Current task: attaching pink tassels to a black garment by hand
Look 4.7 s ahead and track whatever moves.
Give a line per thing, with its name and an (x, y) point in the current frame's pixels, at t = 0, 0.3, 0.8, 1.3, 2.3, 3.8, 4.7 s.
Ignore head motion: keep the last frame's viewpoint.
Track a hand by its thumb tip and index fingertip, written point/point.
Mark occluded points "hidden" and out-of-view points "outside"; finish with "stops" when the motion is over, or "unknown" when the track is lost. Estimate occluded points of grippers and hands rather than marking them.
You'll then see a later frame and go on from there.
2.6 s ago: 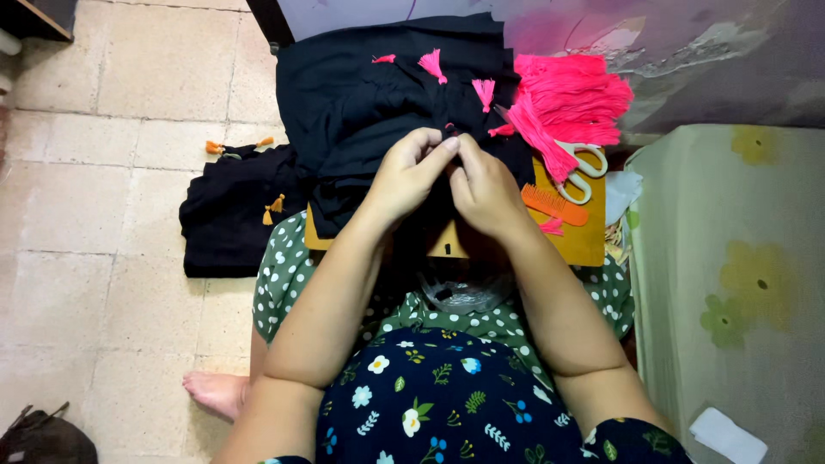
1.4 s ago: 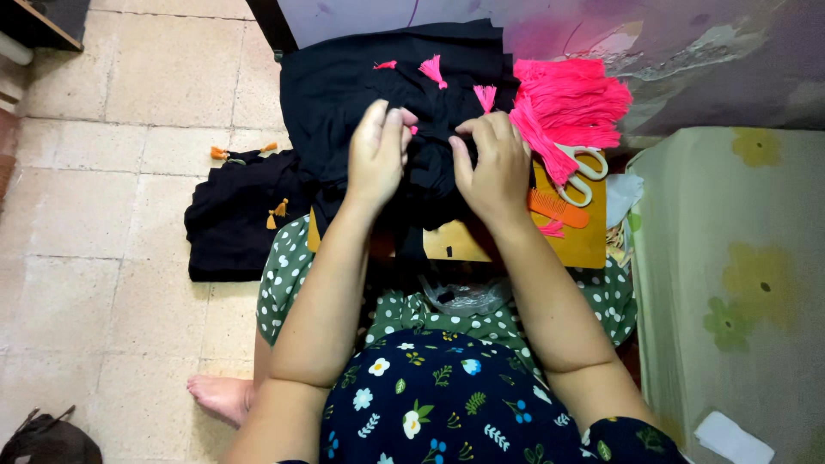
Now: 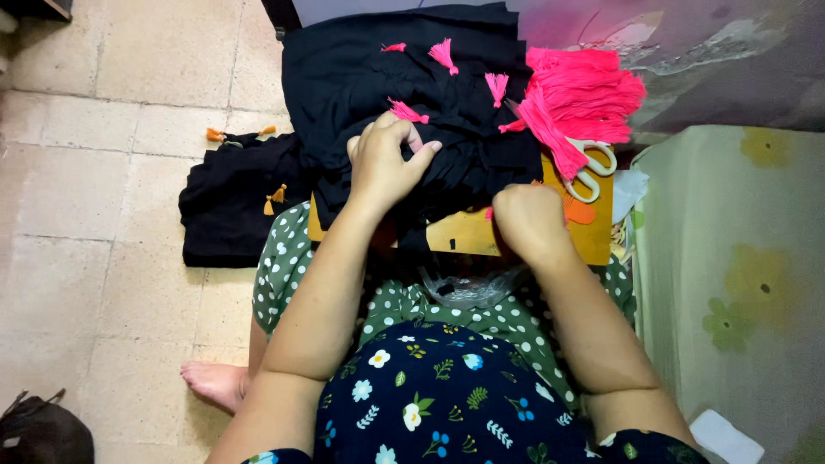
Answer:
pink thread bundle: (490, 213) (483, 188) (471, 138) (471, 137) (471, 114) (447, 112) (371, 94)
single pink thread: hidden hidden hidden hidden hidden (479, 125) (524, 151)
left hand: (435, 150)/(416, 155) (427, 130)/(422, 140) (460, 154)/(473, 165) (459, 151)/(469, 165) (463, 126)/(471, 143) (440, 126)/(448, 133) (372, 107)/(383, 113)
right hand: (512, 209)/(512, 211) (489, 195)/(491, 196) (481, 139)/(471, 134) (472, 147)/(470, 147) (474, 128)/(471, 127) (451, 157)/(454, 139) (543, 136)/(535, 138)

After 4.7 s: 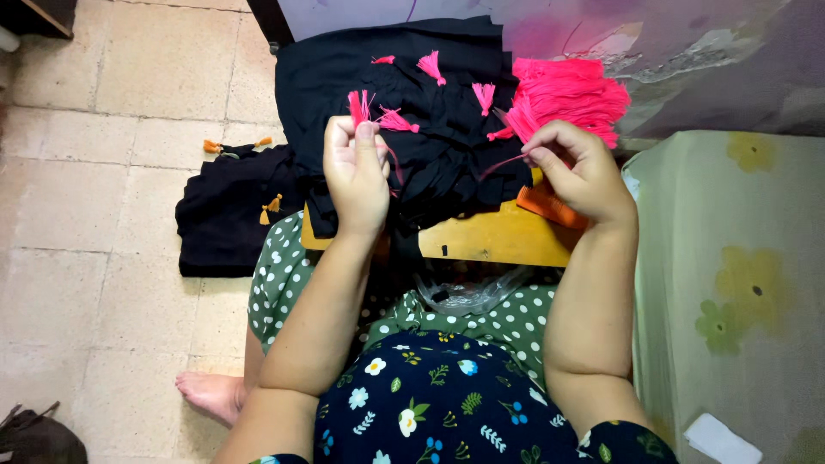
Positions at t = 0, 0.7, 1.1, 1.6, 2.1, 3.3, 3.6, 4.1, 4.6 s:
pink thread bundle: (360, 111) (423, 129) (428, 130) (437, 133) (437, 135) (400, 119) (435, 137) (450, 152) (447, 143)
single pink thread: (503, 164) (486, 170) (486, 170) (486, 170) (486, 170) (486, 170) (486, 170) hidden hidden
single pink thread: hidden (444, 145) (438, 145) hidden hidden (482, 151) (475, 159) stops
left hand: (363, 122)/(374, 129) (424, 142)/(425, 158) (428, 144)/(437, 148) (433, 146)/(440, 153) (432, 148)/(440, 158) (400, 131)/(409, 141) (420, 139)/(439, 156) (447, 155)/(454, 167) (443, 155)/(460, 162)
right hand: (530, 149)/(522, 150) (511, 121)/(479, 93) (454, 160)/(444, 145) (443, 146)/(443, 143) (442, 145)/(441, 143) (499, 140)/(497, 139) (511, 103)/(512, 65) (450, 124)/(432, 112) (452, 111)/(429, 93)

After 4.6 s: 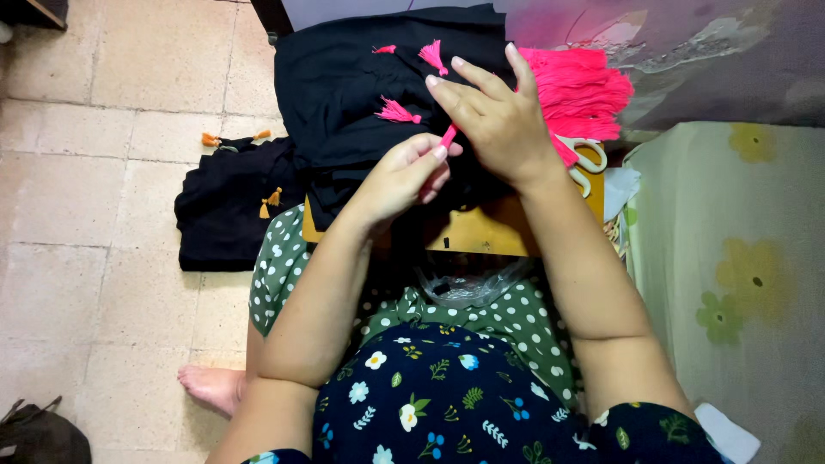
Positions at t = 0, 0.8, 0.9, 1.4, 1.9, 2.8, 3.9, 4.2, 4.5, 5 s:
pink thread bundle: (449, 135) (451, 121) (446, 124) (443, 136) (452, 131) (451, 134) (452, 122) (482, 104) (482, 114) (454, 143)
left hand: (445, 147)/(461, 154) (432, 135)/(439, 156) (434, 134)/(441, 156) (438, 156)/(453, 159) (440, 135)/(443, 102) (448, 141)/(451, 153) (440, 134)/(434, 115) (444, 146)/(432, 137) (407, 141)/(418, 131) (450, 153)/(449, 147)
right hand: (454, 103)/(431, 84) (498, 121)/(474, 72) (464, 142)/(447, 95) (456, 123)/(446, 114) (447, 131)/(442, 120) (449, 129)/(451, 124) (472, 102)/(468, 105) (506, 86)/(502, 90) (505, 96)/(501, 99) (456, 139)/(449, 138)

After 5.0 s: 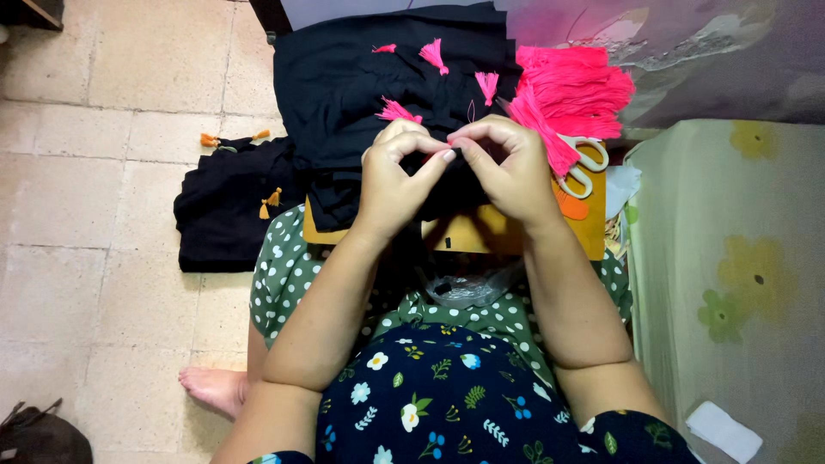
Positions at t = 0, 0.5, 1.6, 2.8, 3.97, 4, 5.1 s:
pink thread bundle: (454, 143) (454, 145) (447, 141) (436, 152) (430, 146) (429, 146) (429, 153)
left hand: (450, 153)/(448, 147) (449, 151)/(441, 156) (446, 147)/(452, 141) (440, 169)/(436, 135) (434, 145)/(432, 157) (434, 145)/(430, 157) (434, 152)/(431, 163)
right hand: (456, 139)/(449, 137) (487, 123)/(448, 139) (453, 146)/(457, 139) (456, 147)/(452, 144) (490, 123)/(484, 119) (495, 123)/(490, 118) (495, 121)/(486, 111)

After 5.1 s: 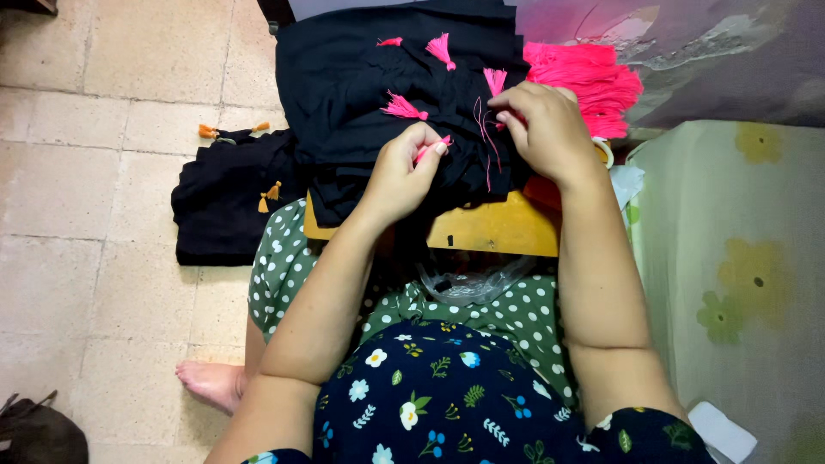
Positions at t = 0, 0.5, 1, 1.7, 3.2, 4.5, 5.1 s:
pink thread bundle: (433, 148) (431, 146) (452, 136) (450, 149) (449, 156) (448, 139) (442, 160)
single pink thread: (492, 144) (489, 133) (456, 165) (458, 145) (463, 142) hidden hidden
left hand: (439, 147)/(436, 159) (434, 146)/(441, 150) (453, 137)/(461, 143) (453, 145)/(459, 154) (457, 156)/(462, 160) (447, 142)/(441, 145) (443, 131)/(451, 132)
right hand: (500, 117)/(492, 106) (500, 144)/(500, 141) (476, 127)/(475, 137) (458, 144)/(453, 144) (466, 126)/(458, 130) (456, 124)/(453, 133) (458, 136)/(455, 139)

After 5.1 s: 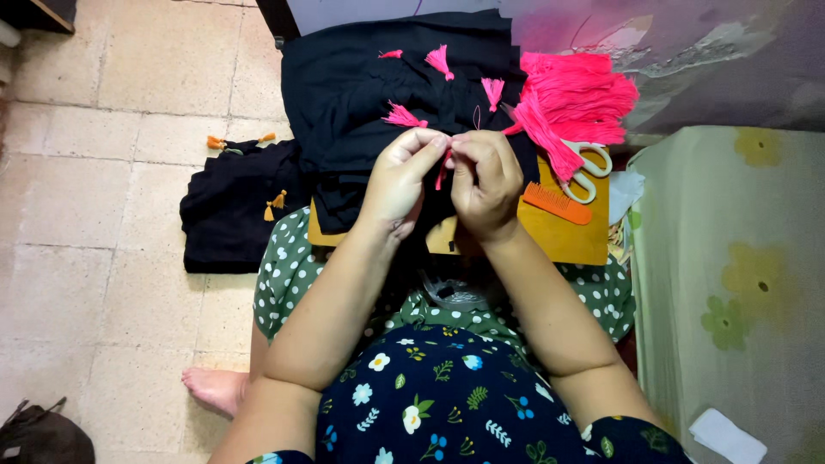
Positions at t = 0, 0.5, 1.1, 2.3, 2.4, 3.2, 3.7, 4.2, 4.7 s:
left hand: (443, 139)/(451, 140) (439, 141)/(446, 146) (453, 163)/(454, 162) (449, 159)/(449, 169) (446, 158)/(449, 167) (447, 156)/(446, 164) (430, 138)/(435, 150) (438, 146)/(442, 152) (438, 153)/(441, 152)
right hand: (456, 145)/(453, 147) (463, 146)/(455, 145) (469, 135)/(465, 128) (456, 158)/(455, 157) (458, 156)/(452, 157) (452, 151)/(448, 152) (468, 139)/(470, 152) (446, 166)/(448, 169) (452, 141)/(446, 139)

